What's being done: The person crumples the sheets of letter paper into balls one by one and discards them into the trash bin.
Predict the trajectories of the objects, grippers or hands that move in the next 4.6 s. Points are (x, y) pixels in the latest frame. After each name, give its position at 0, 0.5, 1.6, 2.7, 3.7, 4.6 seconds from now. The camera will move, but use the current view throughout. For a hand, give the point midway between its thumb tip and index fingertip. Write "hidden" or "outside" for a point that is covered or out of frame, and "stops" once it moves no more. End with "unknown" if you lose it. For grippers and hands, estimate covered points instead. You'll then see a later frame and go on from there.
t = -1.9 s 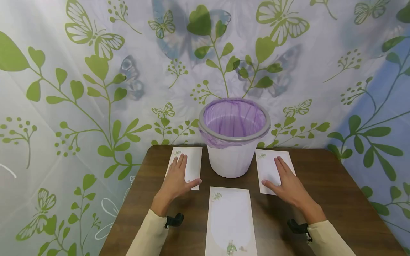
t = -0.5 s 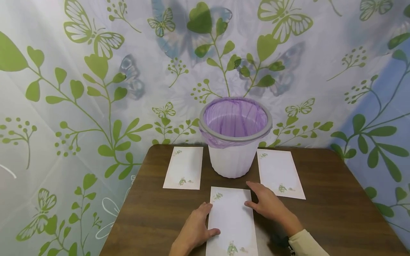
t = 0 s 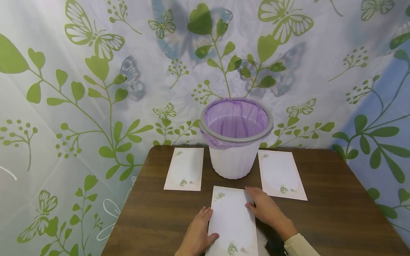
white letter paper with floral print: (233, 220) (232, 219) (229, 203) (229, 200) (228, 203) (241, 227)
left hand: (219, 225) (216, 220) (204, 205) (226, 197) (220, 195) (235, 218)
right hand: (249, 197) (250, 202) (263, 192) (234, 203) (243, 194) (242, 204)

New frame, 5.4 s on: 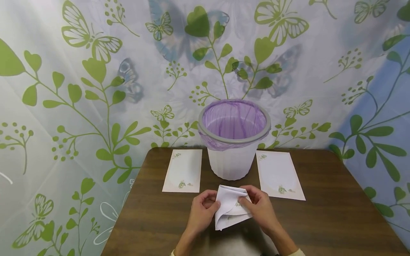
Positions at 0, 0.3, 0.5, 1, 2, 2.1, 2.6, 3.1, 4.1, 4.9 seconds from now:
white letter paper with floral print: (231, 206) (233, 213) (233, 216) (227, 202) (231, 215) (233, 216) (230, 206) (223, 194) (225, 200) (222, 203)
left hand: (224, 201) (227, 206) (231, 209) (226, 204) (227, 204) (227, 205) (226, 203) (219, 197) (222, 201) (224, 200)
right hand: (241, 196) (241, 199) (242, 203) (237, 194) (234, 203) (235, 206) (238, 192) (232, 197) stops

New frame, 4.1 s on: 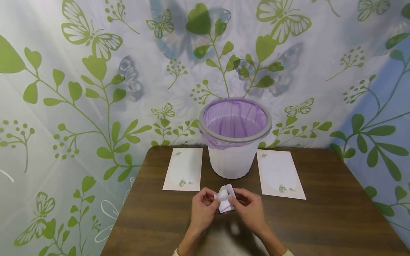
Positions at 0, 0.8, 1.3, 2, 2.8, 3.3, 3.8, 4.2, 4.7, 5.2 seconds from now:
white letter paper with floral print: (226, 198) (223, 202) (227, 203) (226, 208) (227, 201) (228, 205) stops
left hand: (223, 200) (224, 199) (226, 203) (228, 205) (229, 201) (229, 202) (231, 202) stops
right hand: (232, 195) (230, 196) (233, 200) (233, 204) (233, 198) (231, 199) (233, 200) (234, 205) (231, 204) (234, 200)

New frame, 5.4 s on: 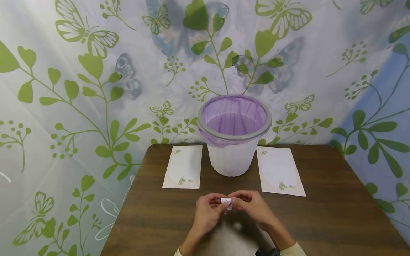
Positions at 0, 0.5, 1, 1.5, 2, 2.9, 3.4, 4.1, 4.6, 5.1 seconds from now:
white letter paper with floral print: (227, 203) (229, 201) (226, 201) (225, 201) (225, 197) (228, 195) (227, 194) (230, 176) (228, 148) (230, 125)
left hand: (231, 203) (233, 201) (230, 200) (229, 200) (226, 195) (229, 196) (229, 196) (231, 179) (229, 150) (230, 127)
right hand: (233, 200) (234, 200) (230, 201) (229, 201) (231, 199) (234, 198) (233, 197) (238, 179) (239, 153) (240, 129)

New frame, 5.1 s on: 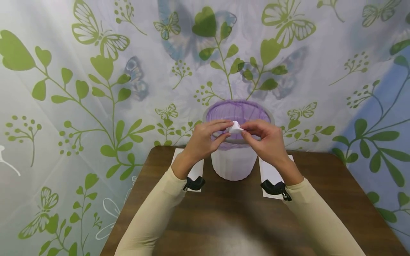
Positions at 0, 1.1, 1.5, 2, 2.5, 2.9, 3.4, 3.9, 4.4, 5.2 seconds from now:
white letter paper with floral print: (274, 175) (274, 175) (274, 175) (274, 175) (274, 175) (274, 175) (283, 174) (281, 180) (277, 184) (260, 187)
left hand: (235, 130) (227, 138) (229, 159) (259, 181) (273, 186) (274, 187) (272, 194) (270, 197) (262, 195) (241, 194)
right hand: (245, 132) (278, 129) (292, 140) (293, 148) (290, 154) (292, 159) (294, 163) (294, 166) (294, 172) (289, 180)

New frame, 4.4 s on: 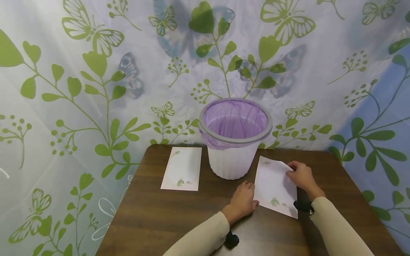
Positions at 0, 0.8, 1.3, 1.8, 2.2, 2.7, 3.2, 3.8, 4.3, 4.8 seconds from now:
white letter paper with floral print: (275, 186) (259, 190) (243, 195) (232, 202) (225, 204) (224, 198) (225, 205) (235, 223) (230, 216) (232, 211)
left hand: (259, 194) (238, 194) (220, 197) (223, 201) (225, 199) (223, 199) (219, 199) (224, 203) (226, 208) (224, 204)
right hand: (291, 171) (286, 179) (279, 187) (252, 197) (229, 211) (227, 214) (238, 197) (243, 203) (238, 193) (238, 200)

